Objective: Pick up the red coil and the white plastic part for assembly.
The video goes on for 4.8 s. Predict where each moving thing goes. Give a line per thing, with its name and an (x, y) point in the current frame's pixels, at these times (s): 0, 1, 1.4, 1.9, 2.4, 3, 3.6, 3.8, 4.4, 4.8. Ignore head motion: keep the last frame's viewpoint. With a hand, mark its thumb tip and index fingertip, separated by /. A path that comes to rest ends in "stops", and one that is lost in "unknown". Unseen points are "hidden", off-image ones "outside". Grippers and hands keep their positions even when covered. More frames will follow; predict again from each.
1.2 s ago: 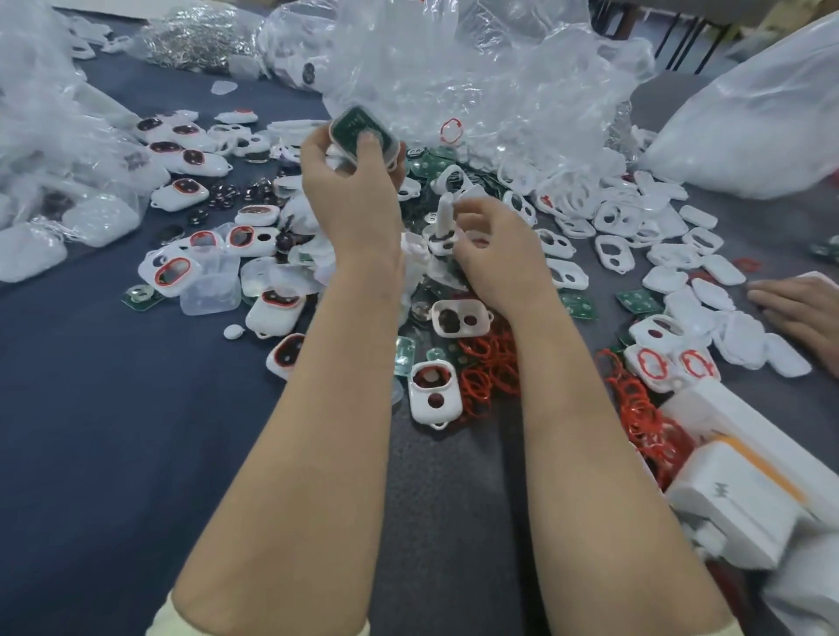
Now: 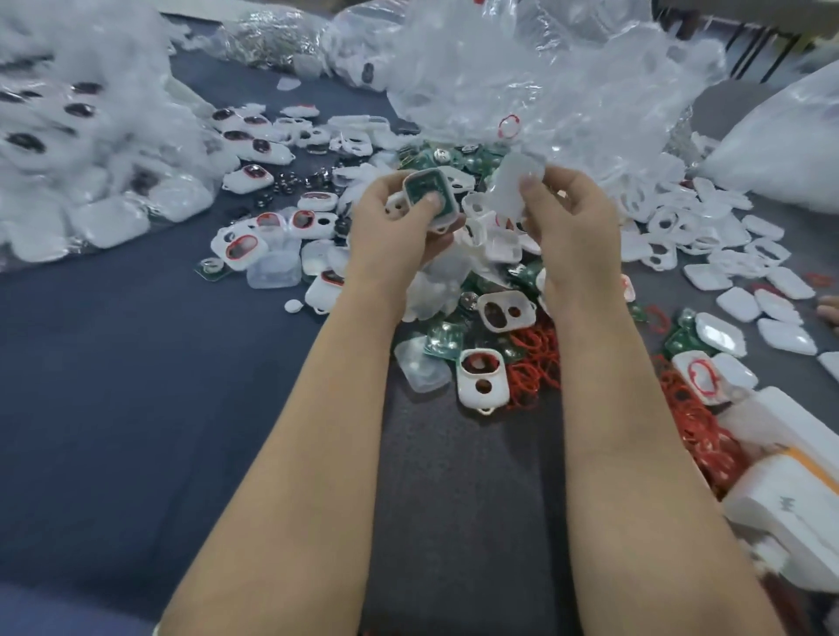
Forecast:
white plastic casing with green circuit board: (430, 198) (442, 212) (459, 231) (464, 234) (472, 220) (459, 206) (453, 200) (453, 218) (434, 199) (438, 204)
white plastic back cover: (515, 184) (495, 193) (472, 227) (465, 226) (474, 212) (460, 198) (456, 195) (456, 215) (437, 197) (441, 200)
left hand: (433, 201)/(426, 181) (422, 198)/(434, 195) (442, 218)/(468, 209) (461, 209)/(467, 207) (472, 217)/(465, 196) (457, 218)/(448, 188) (445, 189)/(436, 178) (443, 197)/(445, 197) (425, 195)/(416, 187) (425, 200)/(423, 197)
right hand: (525, 177)/(529, 168) (511, 188)/(511, 169) (484, 198)/(469, 193) (468, 196)/(467, 194) (487, 183)/(490, 202) (475, 202)/(457, 205) (466, 216)/(451, 217) (461, 222)/(449, 225) (458, 214)/(441, 187) (458, 207)/(452, 178)

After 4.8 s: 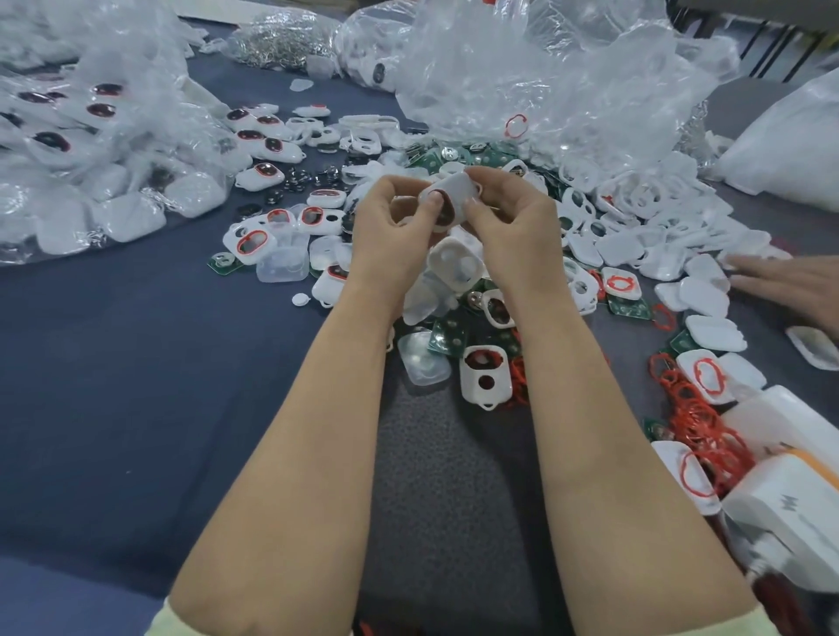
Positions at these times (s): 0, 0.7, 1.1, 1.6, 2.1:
white plastic casing with green circuit board: (448, 201) (459, 194) (459, 194) (477, 202) (332, 143)
white plastic back cover: (451, 197) (463, 183) (462, 184) (480, 191) (334, 133)
left hand: (435, 196)/(433, 194) (440, 189)/(443, 193) (445, 200)/(445, 202) (462, 202)/(465, 203) (301, 141)/(304, 138)
right hand: (468, 204)/(463, 175) (463, 195)/(464, 194) (461, 203)/(457, 199) (479, 190)/(470, 197) (328, 127)/(329, 149)

